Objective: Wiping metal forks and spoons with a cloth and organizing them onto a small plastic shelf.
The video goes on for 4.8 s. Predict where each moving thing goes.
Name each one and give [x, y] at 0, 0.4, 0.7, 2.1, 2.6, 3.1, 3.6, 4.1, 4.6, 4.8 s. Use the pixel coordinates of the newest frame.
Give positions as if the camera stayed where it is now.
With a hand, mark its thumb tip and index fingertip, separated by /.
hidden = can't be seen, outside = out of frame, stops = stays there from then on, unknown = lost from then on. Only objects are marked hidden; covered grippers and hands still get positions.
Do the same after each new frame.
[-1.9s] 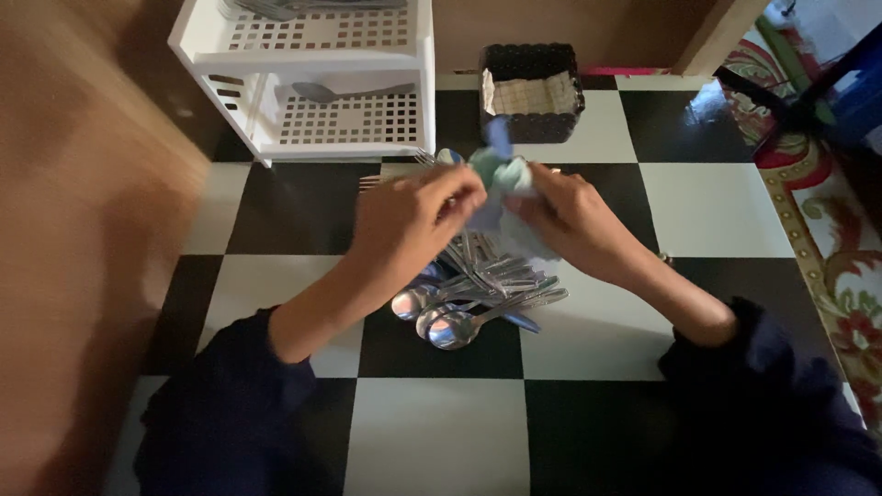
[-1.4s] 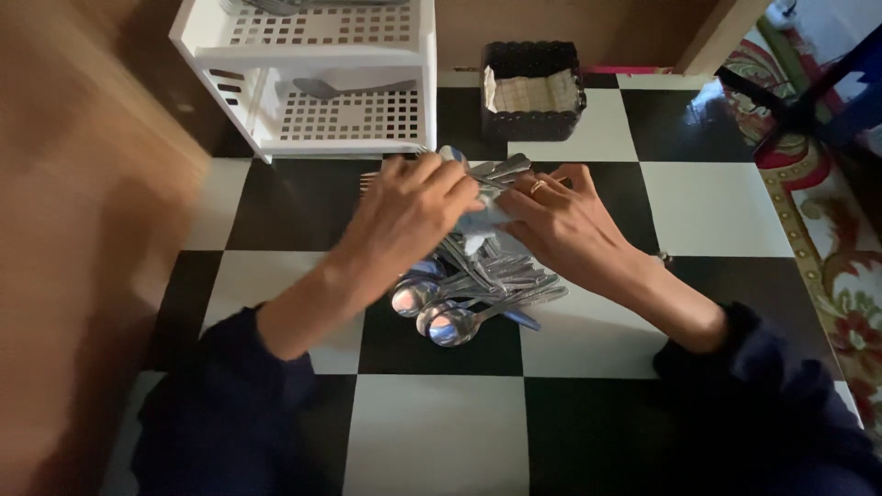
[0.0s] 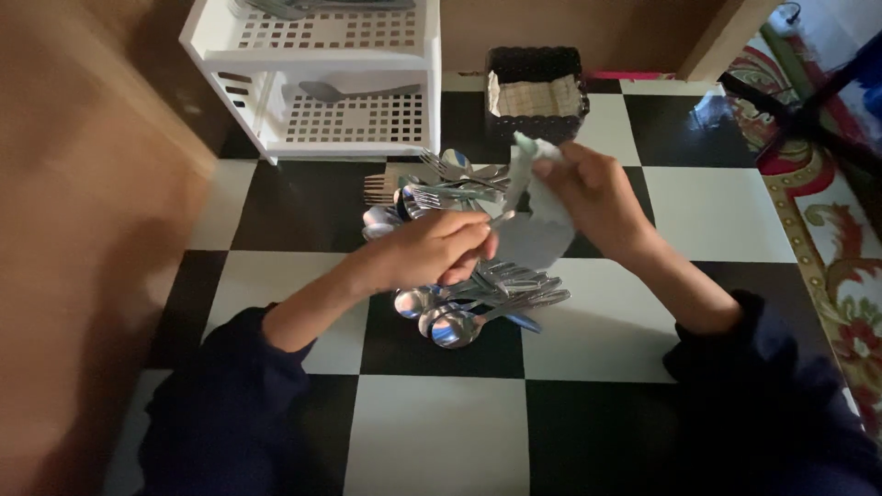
light green and white cloth: [535, 207] [578, 116] [501, 153] [570, 133] [568, 123] [504, 149] [505, 142] [484, 185] [495, 207] [523, 195]
metal fork: [499, 218] [509, 199] [479, 206] [508, 181] [514, 203] [493, 209] [488, 203] [476, 172] [495, 177] [523, 181]
left hand: [484, 233]/[481, 263] [488, 229]/[498, 252] [473, 213]/[465, 225] [481, 209]/[480, 238] [492, 243]/[502, 270] [484, 233]/[489, 261] [483, 227]/[487, 250] [462, 219]/[469, 237] [481, 224]/[487, 243] [506, 261]/[511, 287]
right hand: [538, 170]/[549, 186] [595, 124]/[595, 141] [511, 204]/[482, 164] [600, 115]/[575, 118] [591, 131]/[598, 131] [548, 198]/[512, 153] [546, 169]/[502, 142] [502, 226]/[474, 187] [506, 200]/[488, 206] [535, 169]/[519, 170]

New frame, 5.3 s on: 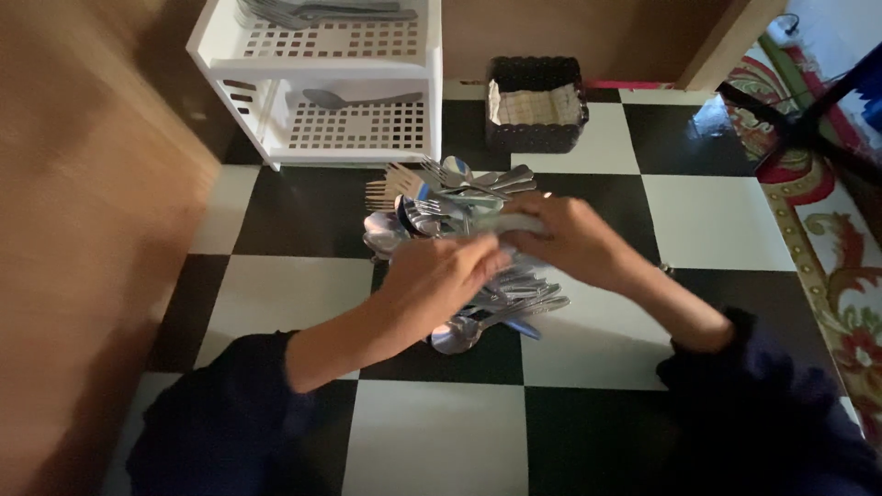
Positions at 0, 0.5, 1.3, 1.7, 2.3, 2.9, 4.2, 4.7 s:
light green and white cloth: [507, 231] [520, 239] [478, 223] [494, 219] [519, 241] [539, 188] [489, 215] [503, 211]
metal fork: [448, 209] [448, 196] [448, 172] [439, 162] [463, 190] [487, 218] [479, 197] [478, 226]
left hand: [507, 269]/[478, 279] [490, 258]/[489, 241] [455, 178]/[457, 181] [440, 163]/[444, 163] [458, 204]/[463, 183] [474, 228]/[473, 237] [471, 226]/[481, 224] [468, 256]/[489, 235]
right hand: [514, 238]/[507, 223] [545, 244]/[518, 214] [510, 254]/[473, 205] [514, 225]/[506, 189] [525, 247]/[514, 213] [546, 180]/[538, 191] [512, 236]/[478, 215] [523, 213]/[502, 196]

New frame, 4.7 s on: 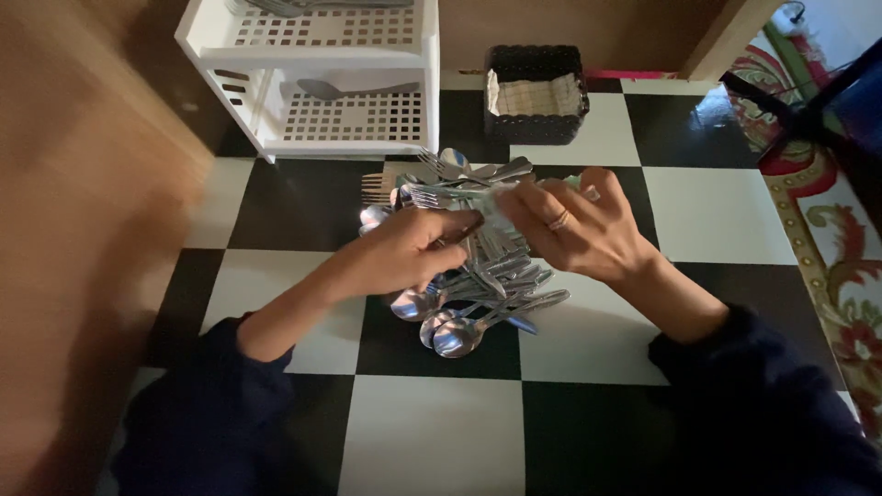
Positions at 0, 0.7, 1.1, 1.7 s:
light green and white cloth: [502, 209] [510, 173] [508, 187] [559, 156]
metal fork: [477, 225] [481, 207] [490, 223] [496, 210]
left hand: [466, 255]/[487, 233] [468, 222]/[469, 259] [482, 245]/[473, 275] [486, 239]/[478, 269]
right hand: [522, 211]/[501, 194] [526, 177]/[518, 159] [522, 200]/[520, 190] [559, 160]/[566, 146]

